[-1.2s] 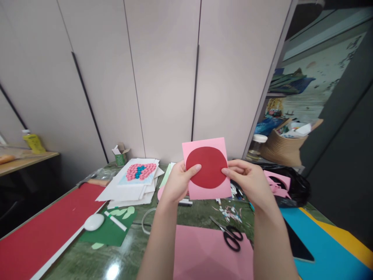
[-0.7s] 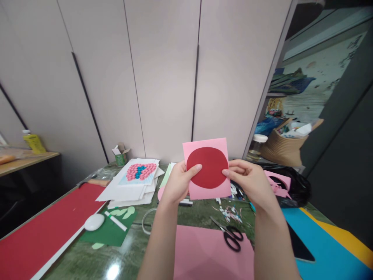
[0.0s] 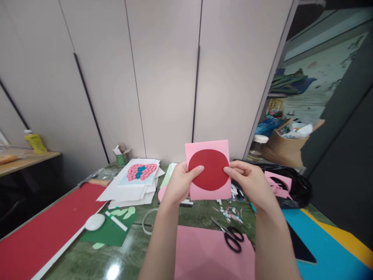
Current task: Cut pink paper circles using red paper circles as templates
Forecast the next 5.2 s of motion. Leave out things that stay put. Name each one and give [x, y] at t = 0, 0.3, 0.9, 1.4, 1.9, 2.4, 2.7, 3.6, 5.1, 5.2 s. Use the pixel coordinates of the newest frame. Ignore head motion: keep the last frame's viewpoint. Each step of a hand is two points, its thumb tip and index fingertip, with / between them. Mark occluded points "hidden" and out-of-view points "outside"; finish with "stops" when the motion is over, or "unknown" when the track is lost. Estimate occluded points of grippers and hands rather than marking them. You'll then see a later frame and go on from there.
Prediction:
pink paper with red circle template: [209, 170] [210, 168] [209, 169] [209, 169] [204, 163] [195, 160] [194, 160] [202, 166] [211, 168] [210, 168]
black-handled scissors: [230, 235] [230, 235] [230, 235] [230, 235] [230, 235] [230, 235] [226, 236] [248, 162] stops
left hand: [204, 166]/[207, 162] [208, 175]/[209, 165] [208, 172]/[210, 164] [208, 171]/[209, 164] [202, 168]/[203, 159] [193, 165]/[192, 152] [192, 164]/[191, 152] [199, 169]/[200, 160] [209, 172]/[211, 164] [209, 171]/[211, 164]
right hand: [225, 169]/[222, 169] [226, 167]/[223, 167] [226, 167]/[223, 166] [227, 167]/[223, 167] [243, 162]/[238, 163] [238, 215]/[237, 218] [236, 238]/[233, 237] [240, 169]/[237, 164] [230, 170]/[234, 165] [231, 170]/[234, 165]

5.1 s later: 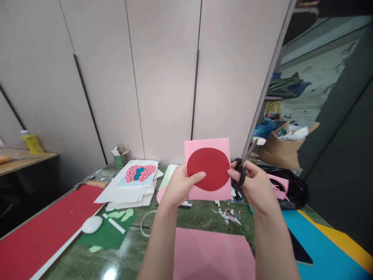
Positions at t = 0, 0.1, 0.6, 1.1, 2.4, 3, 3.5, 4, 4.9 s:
pink paper with red circle template: [208, 170] [208, 170] [208, 171] [207, 171] [200, 163] [200, 163] [203, 166] [200, 163] [199, 162]
black-handled scissors: [242, 165] [243, 165] [247, 168] [248, 170] [241, 186] [241, 186] [242, 184] [242, 186] [239, 184]
left hand: [207, 173]/[209, 165] [206, 173]/[208, 165] [206, 174]/[208, 167] [206, 173]/[208, 166] [198, 167]/[196, 156] [198, 167]/[197, 157] [200, 170]/[200, 162] [198, 167]/[197, 158] [197, 166]/[196, 157]
right hand: [227, 172]/[231, 166] [228, 172]/[231, 167] [230, 174]/[232, 175] [228, 173]/[230, 171] [228, 189]/[240, 199] [230, 190]/[241, 200] [228, 187]/[237, 197] [229, 190]/[239, 201] [228, 189]/[238, 201]

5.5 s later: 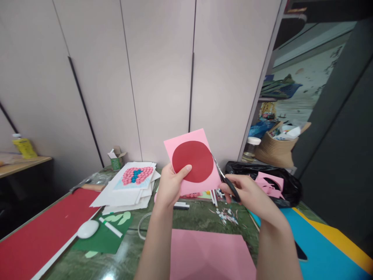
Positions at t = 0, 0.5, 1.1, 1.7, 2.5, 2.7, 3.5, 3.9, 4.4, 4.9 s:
pink paper with red circle template: [192, 162] [192, 161] [193, 164] [193, 164] [197, 168] [197, 168] [197, 170] [197, 170] [200, 176] [200, 177]
black-handled scissors: [225, 180] [224, 179] [222, 178] [223, 178] [224, 178] [224, 178] [228, 180] [229, 181] [232, 184] [230, 184]
left hand: [191, 165]/[191, 158] [190, 165]/[190, 158] [191, 167]/[191, 160] [192, 168]/[191, 161] [194, 170]/[194, 163] [195, 170]/[195, 164] [194, 171]/[195, 165] [195, 172]/[196, 167] [196, 178]/[198, 173] [196, 179]/[198, 173]
right hand: [220, 185]/[231, 198] [219, 185]/[229, 197] [217, 183]/[224, 191] [217, 184]/[225, 193] [216, 183]/[222, 190] [218, 183]/[223, 190] [222, 186]/[231, 193] [225, 187]/[235, 195] [227, 192]/[230, 195] [224, 190]/[228, 195]

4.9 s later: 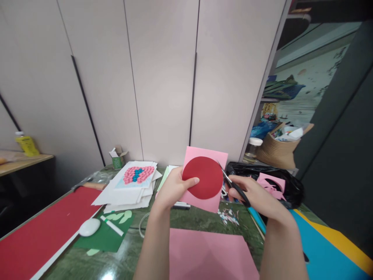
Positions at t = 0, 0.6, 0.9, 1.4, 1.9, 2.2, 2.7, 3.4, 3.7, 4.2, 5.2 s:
pink paper with red circle template: [203, 177] [203, 180] [203, 180] [202, 181] [204, 184] [204, 185] [205, 186] [205, 187] [204, 187] [203, 183] [214, 175]
black-handled scissors: [233, 185] [236, 187] [236, 187] [236, 189] [236, 191] [236, 190] [237, 191] [238, 192] [237, 191] [259, 172] [243, 174]
left hand: [199, 179]/[201, 174] [197, 181]/[200, 177] [197, 181]/[201, 177] [197, 183]/[200, 178] [197, 186]/[200, 182] [197, 186]/[200, 182] [198, 186]/[200, 183] [197, 188]/[201, 186] [197, 187]/[200, 184] [197, 185]/[200, 183] [204, 176]/[188, 149]
right hand: [227, 191]/[231, 196] [233, 193]/[243, 198] [232, 193]/[245, 198] [232, 196]/[242, 198] [231, 196]/[240, 196] [233, 197]/[243, 196] [236, 195]/[249, 197] [235, 195]/[251, 198] [234, 197]/[247, 199] [244, 182]/[247, 177] [229, 176]/[239, 170]

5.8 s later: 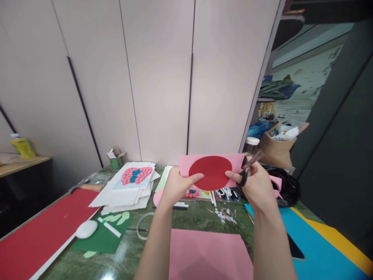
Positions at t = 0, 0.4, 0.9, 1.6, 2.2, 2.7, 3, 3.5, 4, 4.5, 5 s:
pink paper with red circle template: [211, 172] [194, 159] [185, 155] [195, 160] [194, 161] [194, 161] [194, 161] [193, 161] [193, 163] stops
black-handled scissors: [246, 167] [275, 165] [222, 184] [223, 180] [223, 180] [224, 179] [224, 179] [223, 179] [221, 178] [222, 179] [225, 180]
left hand: [203, 173]/[202, 172] [189, 165]/[186, 159] [180, 161]/[174, 149] [187, 166]/[183, 156] [187, 166]/[182, 155] [187, 167]/[182, 155] [186, 167]/[182, 155] [186, 167]/[181, 156] [186, 168]/[182, 157] [186, 168]/[183, 157] [187, 169]/[185, 159]
right hand: [226, 171]/[235, 164] [257, 166]/[249, 159] [213, 189]/[212, 200] [215, 182]/[216, 195] [216, 185]/[221, 198] [217, 186]/[221, 199] [217, 187]/[222, 198] [214, 186]/[220, 197] [212, 184]/[218, 195] [213, 184]/[221, 198] [215, 185]/[226, 199]

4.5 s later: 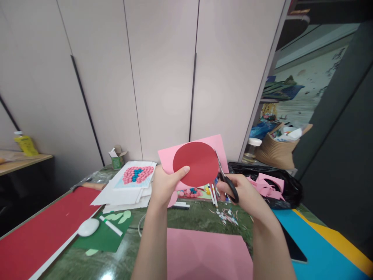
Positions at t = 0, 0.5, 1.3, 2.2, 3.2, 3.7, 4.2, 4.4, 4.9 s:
pink paper with red circle template: [195, 163] [196, 164] [200, 167] [202, 173] [203, 174] [204, 176] [203, 175] [203, 176] [205, 178]
black-handled scissors: [225, 179] [227, 180] [234, 184] [234, 185] [236, 186] [233, 185] [235, 185] [236, 185] [240, 189]
left hand: [189, 168]/[186, 156] [190, 168]/[187, 159] [193, 171]/[192, 162] [196, 175]/[194, 166] [196, 176]/[195, 168] [198, 176]/[197, 169] stops
right hand: [215, 184]/[223, 198] [218, 186]/[229, 200] [226, 190]/[240, 206] [225, 191]/[235, 193] [228, 191]/[238, 193] [223, 192]/[232, 190] [224, 191]/[235, 194] [225, 191]/[237, 194] [229, 196]/[241, 197]

